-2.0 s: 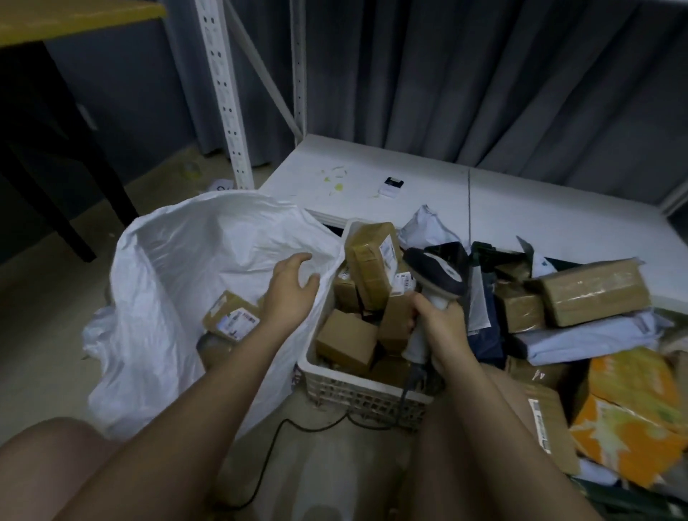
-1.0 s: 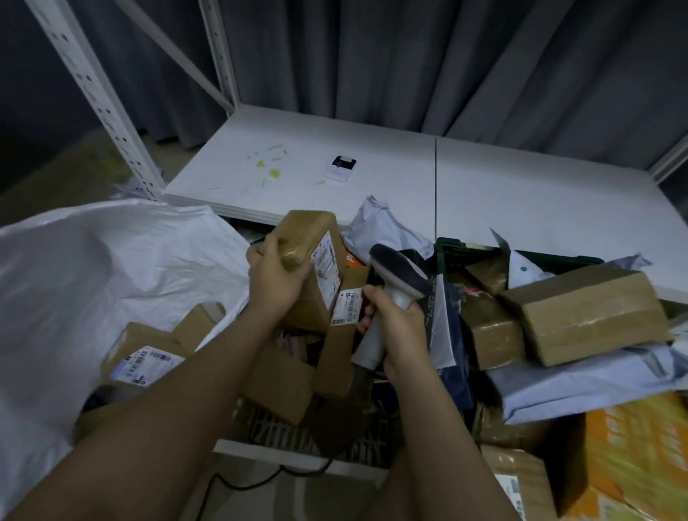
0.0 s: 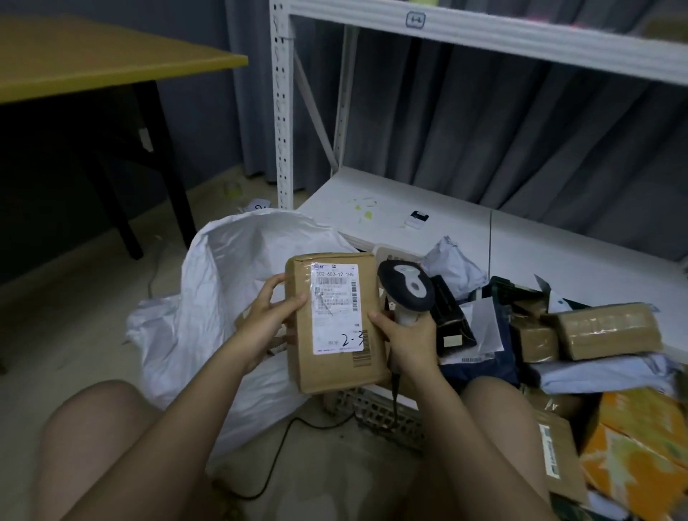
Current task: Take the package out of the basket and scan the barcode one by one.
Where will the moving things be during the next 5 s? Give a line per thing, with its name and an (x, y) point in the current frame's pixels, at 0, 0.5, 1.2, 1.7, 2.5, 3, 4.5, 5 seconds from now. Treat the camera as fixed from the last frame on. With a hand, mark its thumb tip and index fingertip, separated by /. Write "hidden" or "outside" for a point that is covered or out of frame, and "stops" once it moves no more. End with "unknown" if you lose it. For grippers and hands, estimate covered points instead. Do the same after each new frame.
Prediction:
handheld barcode scanner: (406, 301) (385, 314) (397, 306) (403, 309) (517, 320) (511, 320) (428, 345) (426, 339)
large brown cardboard box: (334, 320) (321, 290) (311, 280) (283, 310) (306, 315) stops
black box with white label: (449, 315) (449, 315) (449, 315) (449, 315) (437, 313) (434, 306) (351, 345) (350, 363)
left hand: (307, 293)/(297, 277) (302, 283)/(275, 255) (290, 274)/(259, 247) (274, 292)/(267, 265) (470, 329)/(448, 303) (475, 313)/(430, 291) (299, 326)/(298, 326) (313, 345)/(291, 338)
right hand: (366, 314)/(385, 305) (352, 329)/(369, 337) (364, 314)/(376, 331) (379, 312)/(387, 327) (500, 308)/(495, 318) (494, 307)/(488, 317) (396, 346)/(420, 343) (402, 347)/(416, 339)

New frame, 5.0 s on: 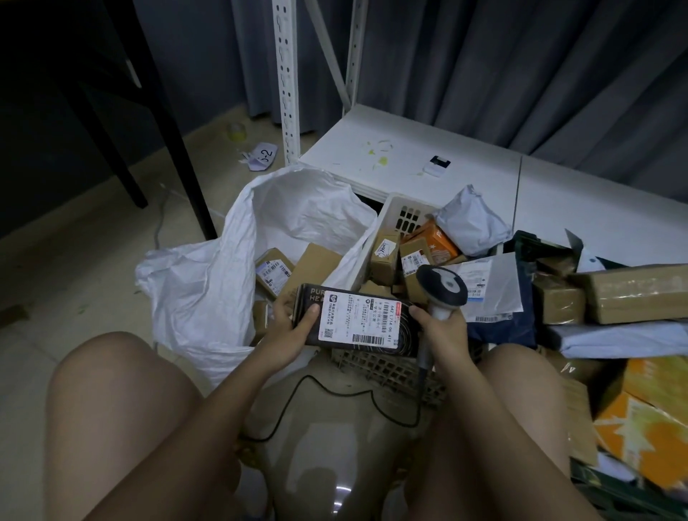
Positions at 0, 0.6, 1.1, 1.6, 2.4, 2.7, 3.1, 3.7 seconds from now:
handheld barcode scanner: (440, 299) (419, 306) (409, 322) (402, 330) (379, 296) (355, 280) (346, 262) (332, 265)
black box with white label: (357, 320) (348, 332) (333, 309) (323, 265) (216, 241) (268, 243) (251, 236) (258, 271)
large white woven sack: (258, 269) (258, 269) (258, 269) (258, 269) (258, 269) (258, 269) (258, 269) (265, 288)
left hand: (317, 304)/(295, 294) (323, 338)/(285, 315) (314, 317)/(276, 288) (304, 276)/(253, 239) (222, 259)/(191, 217) (262, 254)/(222, 219) (246, 240)/(211, 214) (194, 251)/(176, 244)
right hand: (413, 307)/(429, 298) (398, 317)/(409, 307) (393, 338)/(400, 337) (376, 349)/(396, 362) (358, 308)/(369, 323) (338, 291)/(347, 302) (328, 271)/(336, 287) (316, 276)/(324, 290)

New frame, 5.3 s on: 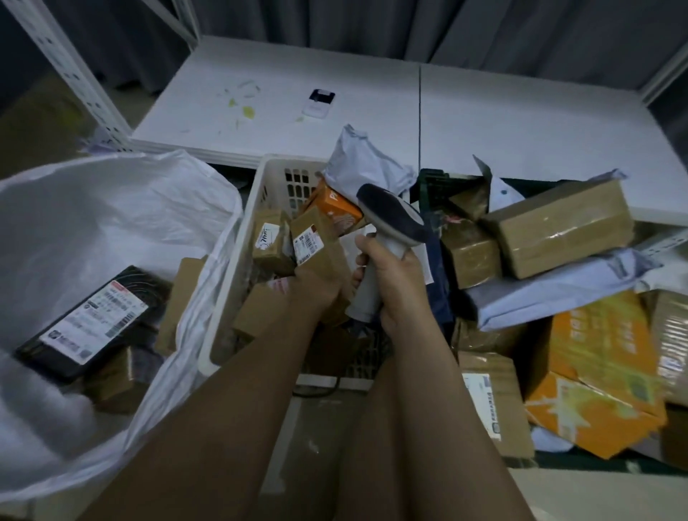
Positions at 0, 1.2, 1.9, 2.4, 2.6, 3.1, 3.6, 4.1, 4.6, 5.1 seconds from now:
handheld barcode scanner: (389, 231) (274, 322) (247, 320) (256, 327) (254, 331) (250, 327) (234, 297) (326, 259) (331, 248) (342, 235)
long narrow cardboard box: (319, 256) (235, 342) (242, 320) (241, 314) (242, 313) (243, 310) (126, 243) (79, 271) stops
small cardboard box with yellow tape: (261, 312) (261, 312) (261, 312) (261, 312) (261, 312) (261, 312) (261, 312) (261, 312) (283, 319) (294, 301)
left hand: (340, 268)/(312, 266) (184, 430)/(165, 354) (188, 397)/(160, 344) (186, 394)/(158, 343) (189, 394)/(160, 344) (192, 394)/(155, 343) (91, 340)/outside (175, 326)/(150, 285) (290, 345)/(290, 286) (302, 322)/(281, 270)
right hand: (355, 241)/(363, 241) (245, 352)/(269, 326) (249, 355)/(255, 347) (260, 363)/(276, 357) (266, 364)/(282, 365) (257, 366)/(271, 362) (231, 330)/(241, 336) (301, 275)/(311, 286) (308, 268)/(315, 269) (318, 254)/(327, 253)

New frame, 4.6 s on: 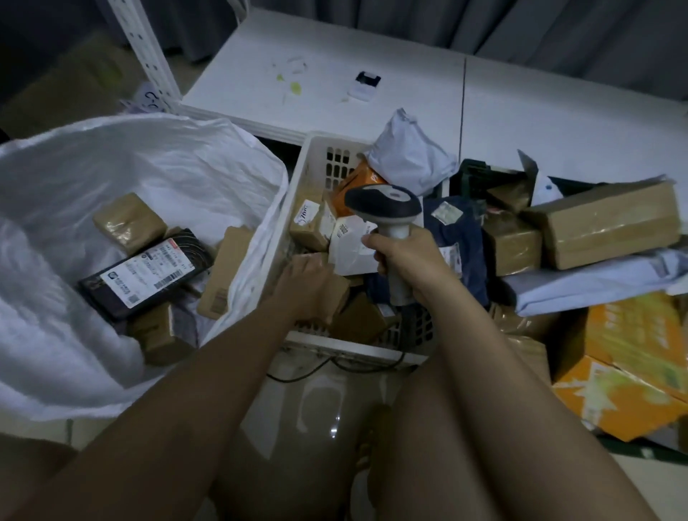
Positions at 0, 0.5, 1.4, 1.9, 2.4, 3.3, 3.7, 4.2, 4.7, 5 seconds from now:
handheld barcode scanner: (389, 219) (399, 208) (309, 274) (265, 283) (255, 301) (299, 197) (345, 189) (394, 197) (398, 190) (406, 184)
small cardboard box with yellow tape: (320, 288) (335, 270) (252, 319) (211, 312) (197, 293) (172, 134) (257, 203) (225, 207) stops
flat cardboard box with two labels: (312, 219) (312, 219) (312, 219) (312, 219) (312, 219) (312, 219) (312, 219) (313, 208) (321, 208) (312, 188)
left hand: (327, 312)/(330, 257) (342, 291)/(324, 241) (181, 290)/(189, 274) (166, 306)/(157, 283) (148, 287)/(131, 250) (164, 144)/(106, 95) (236, 209)/(236, 185) (325, 236)/(312, 220) (332, 230)/(313, 205) (290, 192)/(274, 173)
right hand: (364, 236)/(371, 238) (374, 224)/(383, 224) (274, 313)/(290, 300) (261, 316)/(268, 294) (263, 329)/(263, 328) (272, 212)/(281, 218) (322, 201)/(334, 209) (376, 210)/(388, 217) (379, 201)/(386, 206) (384, 197)/(391, 199)

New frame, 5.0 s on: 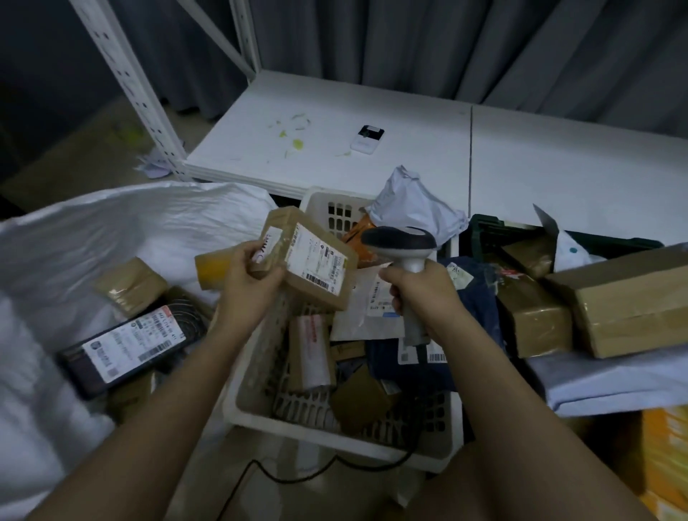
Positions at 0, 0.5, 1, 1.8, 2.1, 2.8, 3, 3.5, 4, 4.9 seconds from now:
handheld barcode scanner: (406, 258) (291, 327) (278, 345) (194, 428) (207, 467) (231, 362) (224, 346) (214, 321) (269, 307) (414, 276)
flat cardboard box with two labels: (306, 258) (205, 394) (163, 364) (90, 313) (108, 304) outside (1, 260) (131, 272) (140, 314) (131, 318)
flat white envelope: (368, 305) (368, 305) (368, 305) (368, 305) (368, 305) (368, 305) (368, 305) (368, 305) (368, 305) (342, 301)
left hand: (281, 263)/(265, 243) (138, 340)/(145, 310) (94, 409)/(118, 367) (71, 405)/(33, 372) (88, 402)/(41, 363) outside outside (90, 337)/(84, 298) (150, 353)/(159, 336) (363, 331)/(357, 311)
right hand: (383, 272)/(390, 275) (240, 380)/(255, 345) (209, 364)/(236, 336) (153, 461)/(168, 465) (146, 488)/(170, 515) (190, 377)/(203, 389) (190, 359)/(199, 367) (188, 338)/(193, 342) (244, 326)/(249, 327) (390, 291)/(400, 297)

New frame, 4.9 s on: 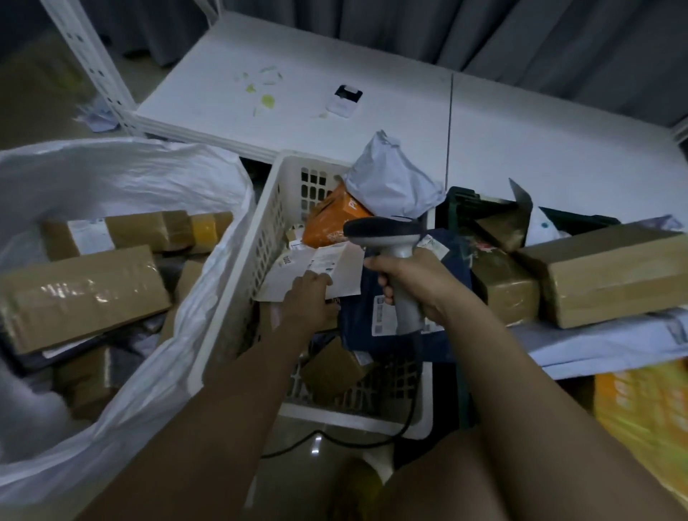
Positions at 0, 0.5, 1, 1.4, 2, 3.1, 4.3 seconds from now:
handheld barcode scanner: (392, 247) (401, 235) (296, 316) (227, 390) (168, 455) (205, 381) (415, 248)
flat white envelope: (314, 272) (339, 273) (226, 412) (119, 381) (86, 391) (41, 361) (123, 358)
left hand: (336, 303)/(330, 282) (295, 291)/(304, 278) (163, 382)/(158, 371) (18, 379)/(32, 353) outside/(0, 360) outside (363, 315)/(334, 284)
right hand: (367, 263)/(376, 269) (372, 245)/(377, 251) (267, 342)/(278, 342) (204, 414)/(220, 430) (159, 483)/(161, 497) (183, 405)/(194, 427) (388, 257)/(397, 264)

